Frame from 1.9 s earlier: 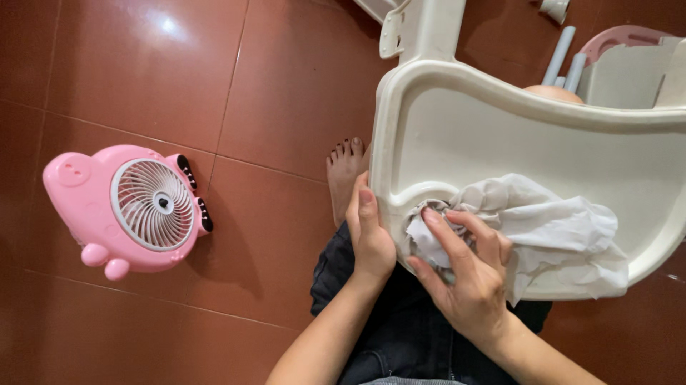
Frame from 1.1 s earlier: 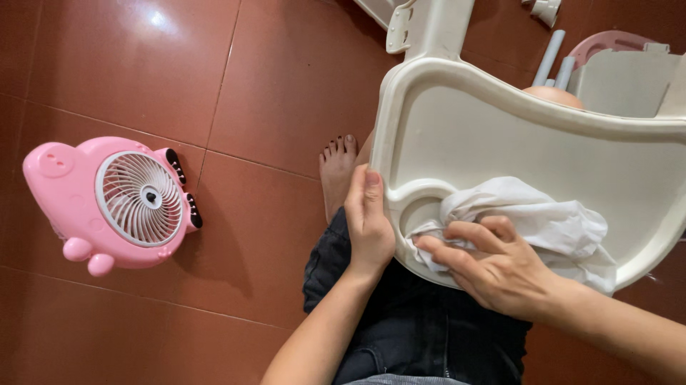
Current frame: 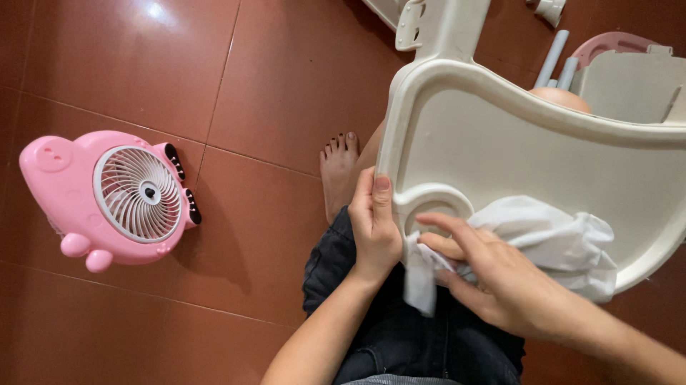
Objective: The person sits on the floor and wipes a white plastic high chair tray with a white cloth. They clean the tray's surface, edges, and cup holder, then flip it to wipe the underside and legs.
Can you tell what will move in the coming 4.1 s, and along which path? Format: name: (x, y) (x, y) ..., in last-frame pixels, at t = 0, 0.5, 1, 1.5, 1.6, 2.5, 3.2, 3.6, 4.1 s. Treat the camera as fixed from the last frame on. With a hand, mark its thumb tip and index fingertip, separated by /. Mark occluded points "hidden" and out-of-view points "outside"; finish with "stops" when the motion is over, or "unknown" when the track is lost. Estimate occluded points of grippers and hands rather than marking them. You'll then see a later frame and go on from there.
white plastic high chair tray: (541, 180) (542, 183) (541, 178) (548, 179) (548, 176) (546, 175) (546, 172) (561, 188) (560, 148)
white cloth: (531, 237) (525, 241) (523, 229) (531, 233) (533, 230) (539, 220) (541, 226) (625, 275) (582, 186)
left hand: (380, 179)/(399, 175) (375, 177)/(394, 175) (376, 178)/(395, 175) (377, 178)/(397, 175) (380, 177)/(397, 177) (380, 176)/(399, 171) (380, 174)/(394, 172) (370, 152)/(394, 157) (370, 153)/(392, 157)
right hand: (441, 283)/(423, 222) (442, 276)/(427, 239) (429, 274)/(423, 233) (432, 285)/(434, 229) (441, 289)/(445, 233) (455, 262)/(463, 229) (445, 268)/(459, 228) (530, 253)/(531, 233) (521, 218)/(526, 207)

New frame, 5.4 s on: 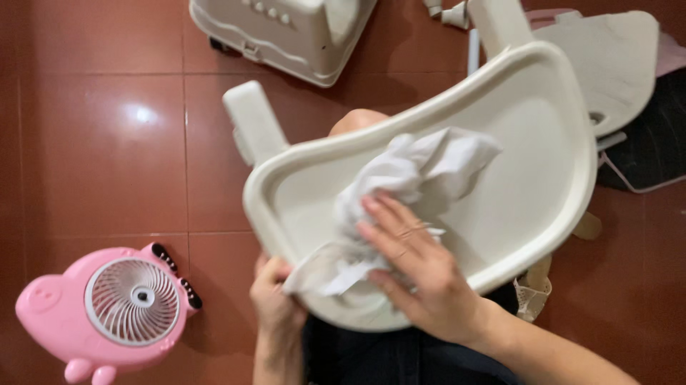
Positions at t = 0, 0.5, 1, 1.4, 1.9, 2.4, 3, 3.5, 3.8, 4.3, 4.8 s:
white plastic high chair tray: (445, 209) (440, 232) (423, 225) (435, 233) (433, 230) (444, 218) (436, 214) (458, 195) (435, 217) (438, 243) (426, 116)
white cloth: (402, 187) (534, 176) (502, 173) (485, 133) (589, 166) (528, 264) (528, 247) (544, 198) (436, 171) (422, 183) (512, 186)
left hand: (290, 262)/(290, 226) (291, 239)/(303, 218) (294, 208)/(293, 205) (293, 209)/(295, 200) (294, 212)/(294, 202) (293, 215)/(297, 203) (298, 244)/(310, 236) (376, 288)/(383, 275) (312, 252)/(311, 227) (332, 274)/(326, 235) (325, 216)/(328, 190)
right hand: (366, 275)/(362, 219) (536, 184)/(566, 143) (421, 199)/(436, 160) (433, 188)/(426, 166) (576, 203)/(576, 188) (461, 306)/(454, 297) (479, 258)/(487, 250) (581, 185)/(576, 178) (448, 162)/(444, 148) (426, 168)/(421, 158) (505, 194)/(507, 184)

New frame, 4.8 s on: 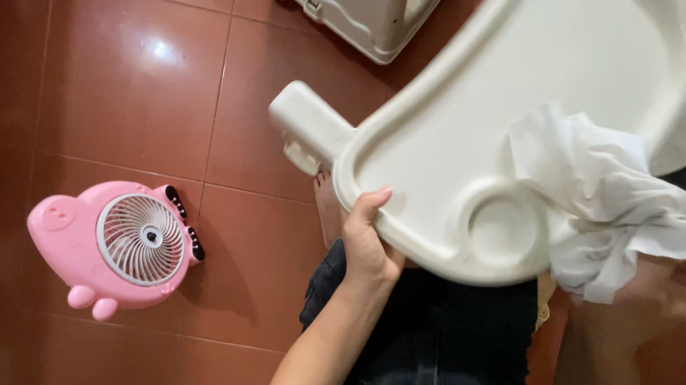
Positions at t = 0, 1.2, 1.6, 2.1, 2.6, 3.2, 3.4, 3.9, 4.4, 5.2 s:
white plastic high chair tray: (525, 107) (558, 123) (534, 117) (576, 109) (545, 81) (553, 63) (568, 72) (530, 60) (502, 61) (499, 65)
white cloth: (600, 198) outside (641, 94) outside (500, 159) (481, 168) (536, 267) (610, 193) (538, 182) outside
left hand: (385, 189)/(384, 165) (505, 235)/(459, 142) (463, 151)/(415, 102) (426, 93)/(502, 96) (463, 172)/(496, 143) (464, 157)/(501, 119) (484, 163)/(502, 125) (489, 192)/(495, 156) (483, 154)/(507, 160) (485, 148)/(517, 174)
right hand: (591, 205)/(594, 195) outside outside/(674, 111) outside (492, 163)/(515, 143) (468, 199)/(490, 196) (548, 260)/(547, 267) outside/(673, 169) (519, 182)/(532, 166) outside

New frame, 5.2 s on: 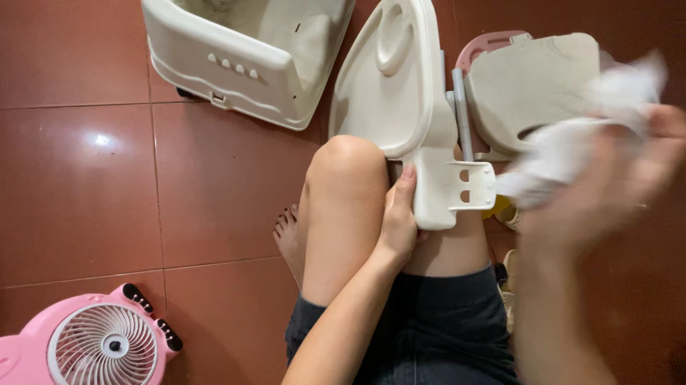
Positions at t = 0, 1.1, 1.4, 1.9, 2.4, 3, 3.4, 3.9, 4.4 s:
white plastic high chair tray: (391, 94) (406, 84) (405, 85) (413, 88) (409, 87) (405, 89) (412, 89) stops
white cloth: (573, 144) (483, 176) (483, 175) (483, 204) (533, 214) (490, 177) (486, 199) (505, 146) (464, 163)
left hand: (403, 168)/(441, 181) (435, 187)/(440, 175) (438, 189)/(443, 176) (436, 189)/(440, 175) (435, 190)/(442, 175) (438, 189)/(442, 177) (438, 193)/(442, 179) (440, 190)/(446, 181) (433, 194)/(442, 178)
right hand: (582, 130)/(603, 114) (476, 195)/(482, 186) (479, 183)/(485, 177) (484, 221)/(483, 211) (539, 208)/(534, 197) (482, 180)/(499, 176) (474, 199)/(482, 178) (515, 150)/(516, 126) (445, 173)/(439, 169)

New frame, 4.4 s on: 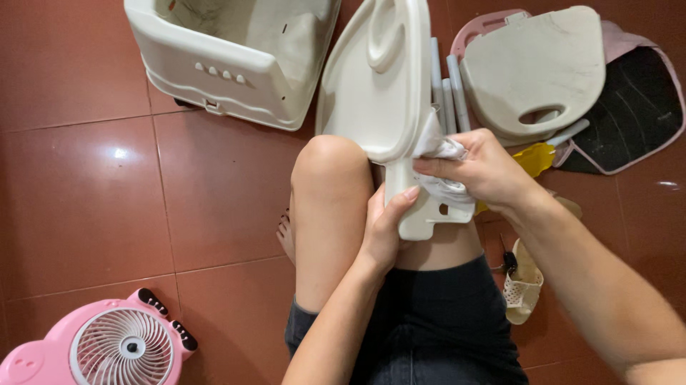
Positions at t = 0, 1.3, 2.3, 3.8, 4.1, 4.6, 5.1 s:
white plastic high chair tray: (382, 88) (384, 84) (378, 85) (384, 81) (369, 81) (379, 85) (378, 84)
white cloth: (442, 155) (626, 198) (512, 178) (479, 188) (482, 157) (527, 182) (495, 197)
left hand: (410, 191)/(422, 173) (411, 188)/(425, 189) (407, 190)/(426, 181) (390, 180)/(424, 176) (388, 180)/(421, 180) (391, 180)/(425, 179) (395, 180)/(428, 178)
right hand: (423, 168)/(418, 163) (591, 156)/(581, 153) (456, 187)/(474, 152) (434, 209)/(435, 179) (435, 166)/(438, 153) (581, 178)/(528, 154) (460, 209)/(464, 177)

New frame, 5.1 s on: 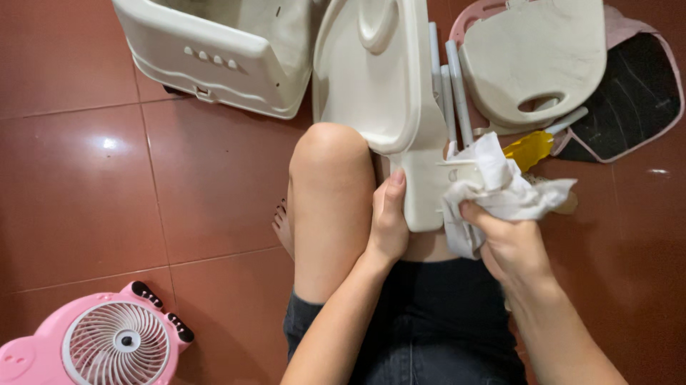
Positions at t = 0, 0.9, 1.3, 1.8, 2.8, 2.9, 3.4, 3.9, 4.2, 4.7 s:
white plastic high chair tray: (377, 77) (379, 71) (393, 78) (438, 53) (340, 160) (345, 159) (350, 163) (348, 162) (350, 160) (348, 154)
white cloth: (495, 192) (432, 228) (529, 125) (633, 179) (526, 221) (534, 226) (502, 168) (517, 173) (648, 269) (575, 208)
left hand: (394, 176)/(428, 174) (375, 173)/(433, 174) (423, 180)/(436, 181) (475, 208)/(451, 173) (388, 229)/(409, 222) (387, 229)/(409, 222) (388, 228)/(408, 221) stops
right hand: (460, 205)/(464, 172) (384, 228)/(400, 198) (501, 134)/(493, 119) (625, 155)/(585, 134) (558, 279)/(549, 216) (570, 312)/(539, 222) (539, 162)/(582, 103) (551, 225)/(551, 211) (539, 244)/(538, 228) (598, 198)/(597, 198)

